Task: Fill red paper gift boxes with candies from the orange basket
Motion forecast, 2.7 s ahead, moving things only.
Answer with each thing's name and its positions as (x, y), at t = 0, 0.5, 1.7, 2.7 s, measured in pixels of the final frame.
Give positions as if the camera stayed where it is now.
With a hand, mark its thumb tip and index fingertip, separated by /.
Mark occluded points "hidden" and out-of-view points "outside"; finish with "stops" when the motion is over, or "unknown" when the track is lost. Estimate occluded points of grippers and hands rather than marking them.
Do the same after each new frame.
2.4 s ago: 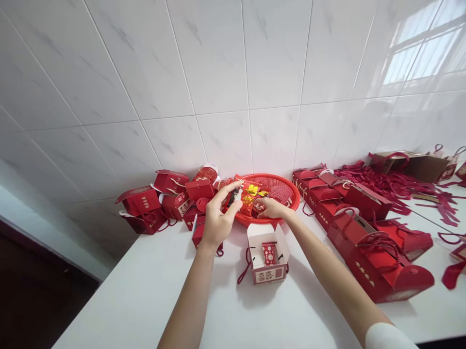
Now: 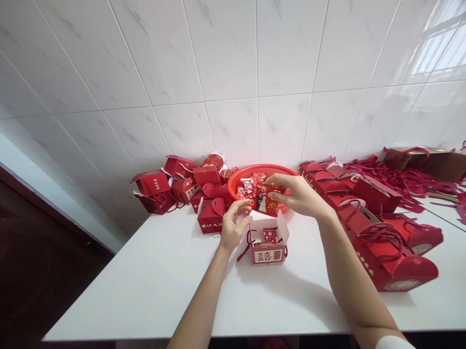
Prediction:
red and gold candy packet: (272, 200) (272, 211) (271, 243) (271, 243)
small black and white candy: (261, 203) (262, 212) (261, 248) (261, 248)
left hand: (252, 215)/(250, 203) (247, 219)/(251, 205) (247, 218)/(251, 209) (253, 224)/(255, 219)
right hand: (272, 193)/(263, 188) (271, 201)/(263, 200) (267, 215)/(258, 212) (283, 229)/(278, 223)

